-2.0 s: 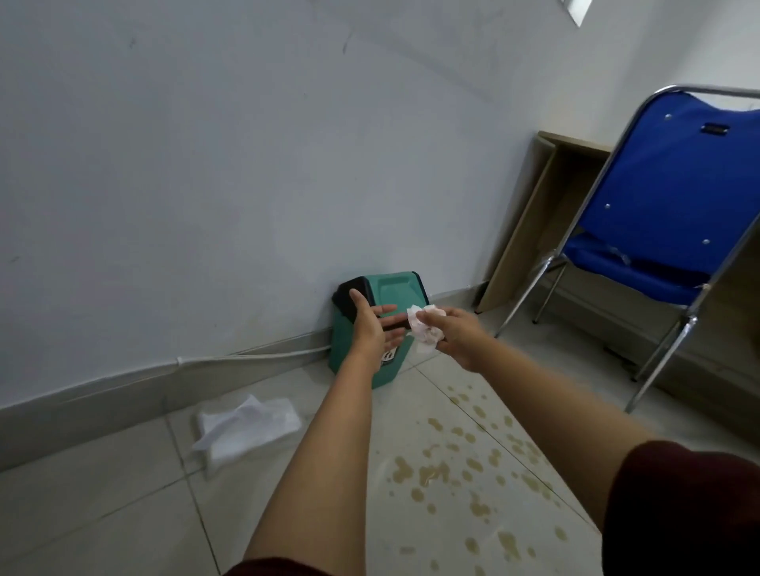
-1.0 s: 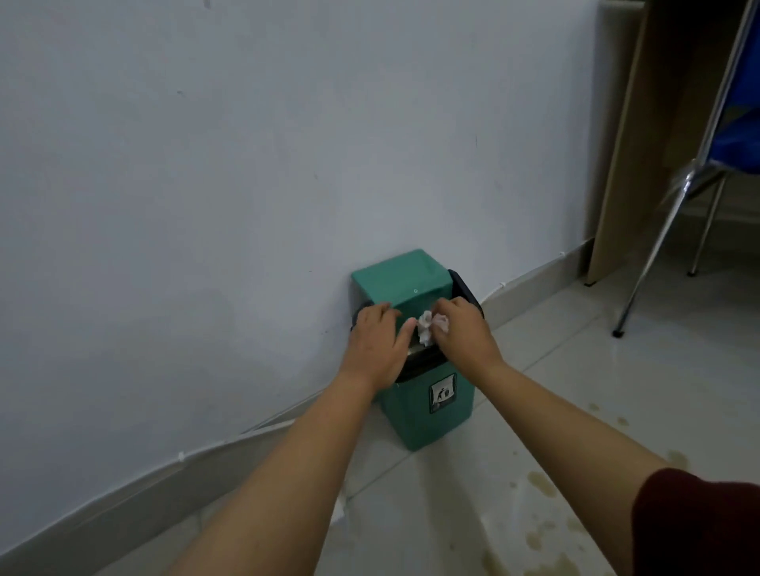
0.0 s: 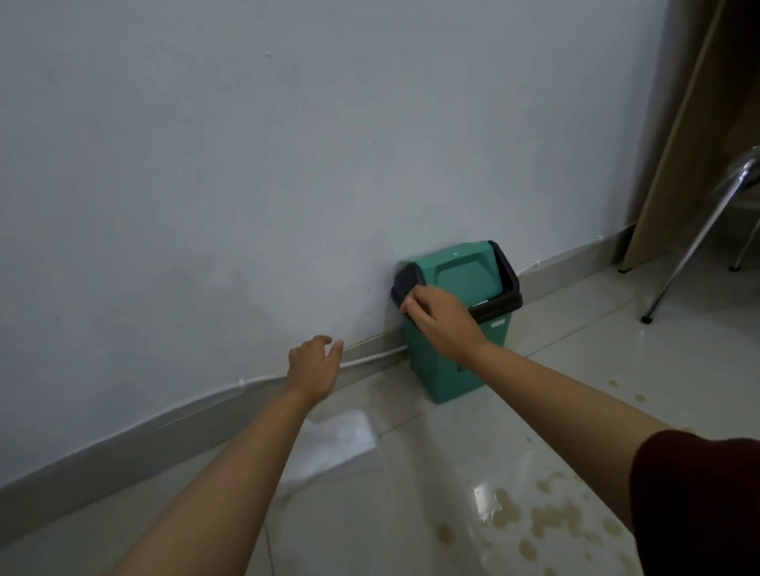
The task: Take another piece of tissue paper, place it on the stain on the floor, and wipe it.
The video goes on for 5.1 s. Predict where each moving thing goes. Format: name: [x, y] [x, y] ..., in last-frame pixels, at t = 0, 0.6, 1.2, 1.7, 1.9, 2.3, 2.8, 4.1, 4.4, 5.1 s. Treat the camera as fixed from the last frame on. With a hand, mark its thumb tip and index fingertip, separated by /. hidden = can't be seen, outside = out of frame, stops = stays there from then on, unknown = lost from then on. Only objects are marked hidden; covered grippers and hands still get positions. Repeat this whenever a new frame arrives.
white tissue sheet: [298, 441] [298, 441] [297, 436] [291, 396] [296, 383] [311, 393] [437, 399] outside outside outside
left hand: [339, 343]/[329, 343] [315, 437]/[304, 424] [315, 408]/[320, 413] [274, 352]/[282, 351] [260, 346]/[266, 349] [273, 361]/[276, 370] [369, 345]/[372, 355] outside outside outside
right hand: [409, 301]/[411, 319] [347, 467]/[355, 436] [316, 456]/[339, 417] [332, 464]/[348, 429] [362, 437]/[356, 415] [387, 365]/[365, 391] [493, 337]/[498, 355] outside outside outside

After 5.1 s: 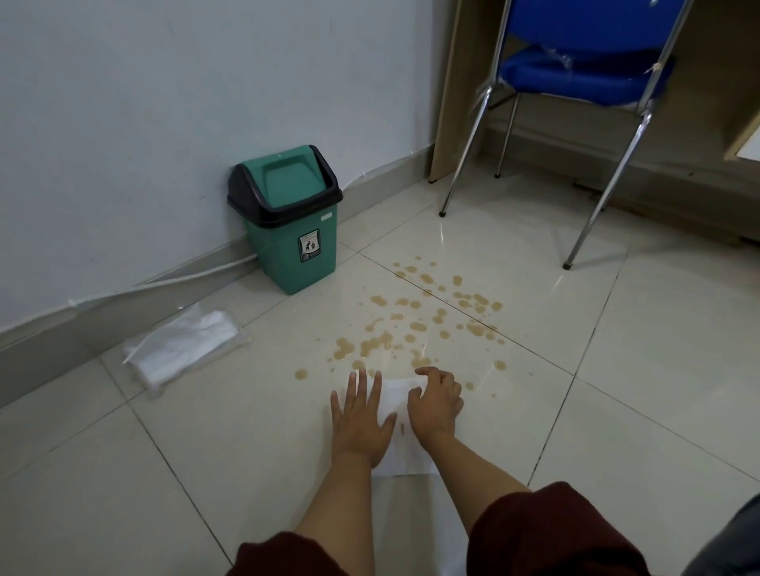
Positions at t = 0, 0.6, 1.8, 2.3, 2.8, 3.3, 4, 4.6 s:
white tissue sheet: [401, 428] [380, 433] stops
white tissue sheet: hidden hidden [192, 317] [180, 306] [164, 299] [203, 263] [328, 300] [322, 368]
left hand: [393, 408]/[374, 370] [212, 262]/[182, 222] [199, 312]/[174, 304] [173, 298]/[182, 302] [151, 269]/[162, 275] [181, 219]/[191, 234] [292, 273]/[287, 279] [285, 357]/[282, 364]
right hand: [422, 388]/[419, 371] [294, 240]/[282, 223] [246, 335]/[230, 324] [191, 364]/[187, 332] [207, 366]/[205, 347] [258, 250]/[237, 275] [375, 286]/[371, 289] [368, 335]/[369, 337]

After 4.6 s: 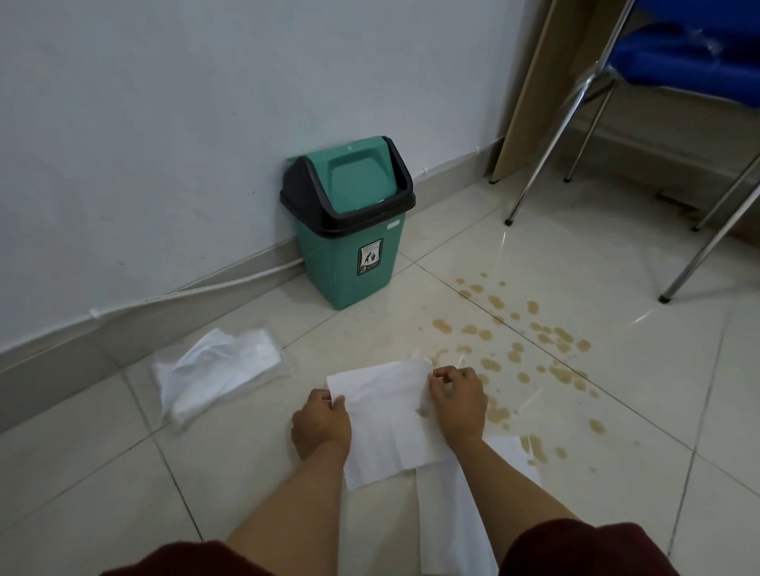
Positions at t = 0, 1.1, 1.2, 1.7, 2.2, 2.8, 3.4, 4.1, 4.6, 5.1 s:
white tissue sheet: hidden hidden hidden [134, 372] [134, 372] [131, 345] [144, 296] [163, 273] [310, 258] [489, 284]
left hand: [338, 396]/[333, 402] [326, 324]/[319, 317] [297, 288]/[295, 286] [190, 409]/[146, 342] [207, 406]/[156, 347] [209, 401]/[159, 347] [210, 396]/[156, 349] [209, 383]/[159, 344] [281, 209]/[293, 245] [455, 219]/[448, 228]
right hand: [437, 375]/[436, 375] [402, 356]/[398, 347] [381, 344]/[377, 335] [254, 356]/[255, 336] [197, 379]/[190, 357] [207, 307]/[214, 311] [213, 250]/[213, 252] [228, 204]/[231, 208] [323, 168]/[329, 179] [481, 199]/[484, 211]

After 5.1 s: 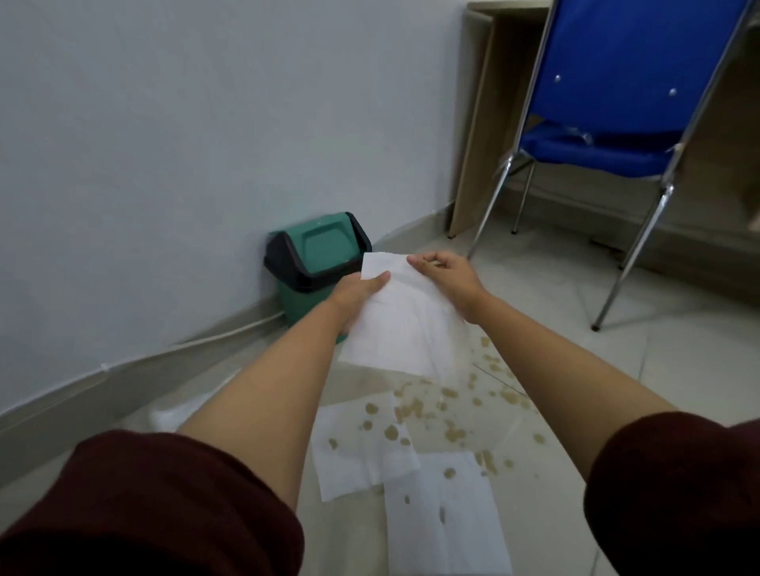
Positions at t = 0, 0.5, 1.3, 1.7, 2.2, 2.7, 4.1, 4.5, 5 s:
white tissue sheet: [444, 517] [444, 517] [444, 517] [444, 517] [444, 517] [444, 517] [451, 440] [439, 424] [415, 421]
white tissue sheet: [361, 444] [361, 444] [361, 444] [361, 444] [361, 444] [361, 444] [336, 429] [328, 422] [314, 425]
white tissue sheet: [404, 318] [420, 407] [424, 422] [423, 420] [420, 420] [418, 418] [391, 409] [381, 408] [361, 410]
left hand: [393, 275]/[391, 281] [396, 375]/[380, 373] [387, 396]/[378, 402] [398, 402]/[388, 381] [433, 430]/[427, 399] [421, 430]/[417, 398] [385, 424]/[382, 396] [372, 411]/[366, 388] [355, 416]/[347, 394]
right hand: [409, 260]/[415, 268] [462, 402]/[457, 399] [456, 400]/[457, 400] [468, 400]/[467, 393] [468, 399]/[464, 394] [453, 421]/[455, 413] [398, 407]/[411, 383] [389, 395]/[397, 372] [366, 406]/[373, 381]

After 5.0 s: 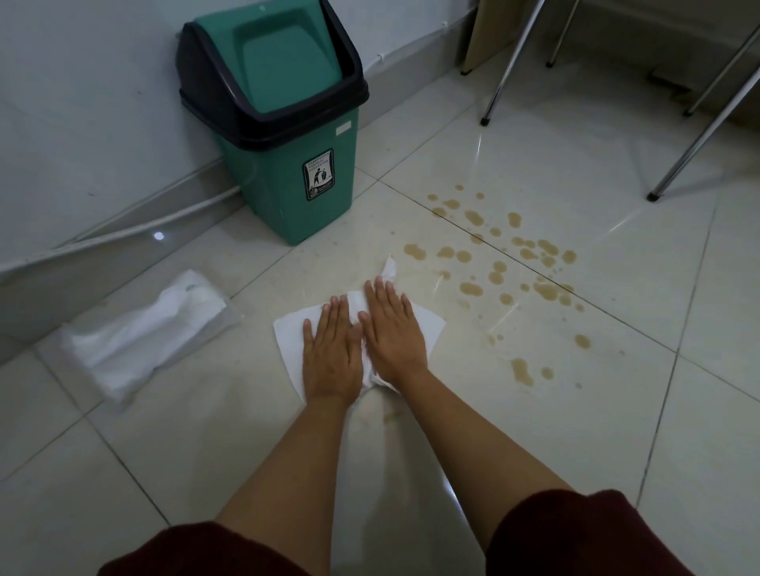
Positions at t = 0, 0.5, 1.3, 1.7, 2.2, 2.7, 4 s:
white tissue sheet: [429, 327] [429, 367] [522, 457] [488, 459] [614, 503] [530, 408] [384, 278]
white tissue sheet: [299, 341] [292, 379] [359, 407] [339, 414] [452, 408] [409, 364] [285, 291]
white tissue sheet: [362, 327] [363, 352] [432, 399] [412, 393] [517, 411] [455, 361] [336, 297]
left hand: [353, 327]/[339, 298] [352, 359]/[337, 326] [418, 399]/[411, 361] [392, 394]/[380, 356] [502, 406]/[496, 364] [448, 339]/[435, 317] [310, 261]/[298, 249]
right hand: [366, 312]/[373, 279] [364, 356]/[360, 322] [445, 403]/[452, 366] [410, 416]/[417, 373] [529, 428]/[545, 393] [450, 363]/[469, 328] [333, 285]/[334, 253]

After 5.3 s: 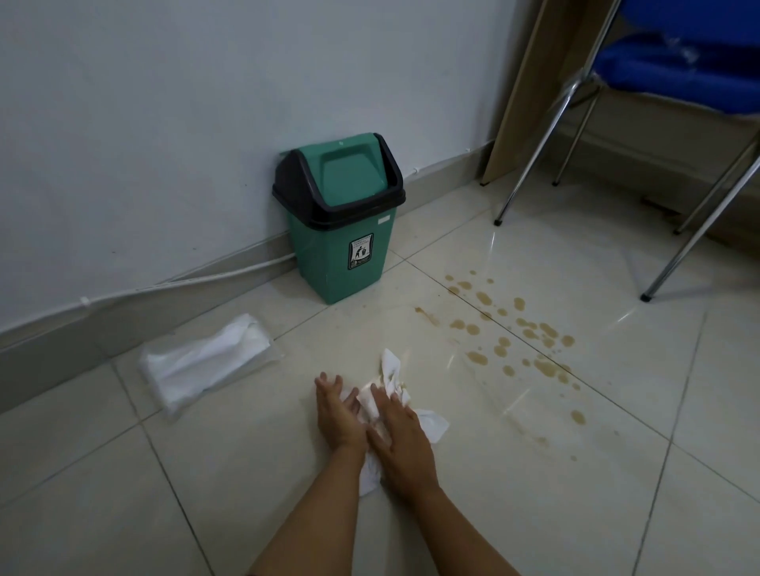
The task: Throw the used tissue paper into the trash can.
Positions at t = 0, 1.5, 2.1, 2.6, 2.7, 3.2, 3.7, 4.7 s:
green swing lid of trash can: [349, 171] [349, 171] [349, 171] [349, 171] [349, 171] [349, 171] [349, 171] [333, 149]
white tissue sheet: [376, 406] [440, 244] [415, 248] [389, 263] [380, 255] [377, 268] [398, 258] hidden
left hand: [323, 380]/[328, 374] [392, 214]/[413, 299] [397, 213]/[404, 243] [391, 252]/[396, 261] [384, 248]/[387, 258] [362, 216]/[380, 265] [344, 197]/[371, 257] [312, 151]/[308, 147]
right hand: [368, 420]/[373, 387] [457, 215]/[463, 224] [411, 243]/[438, 231] [393, 254]/[394, 250] [387, 251]/[384, 245] [387, 266]/[392, 270] [404, 253]/[413, 262] [327, 183]/[335, 203]

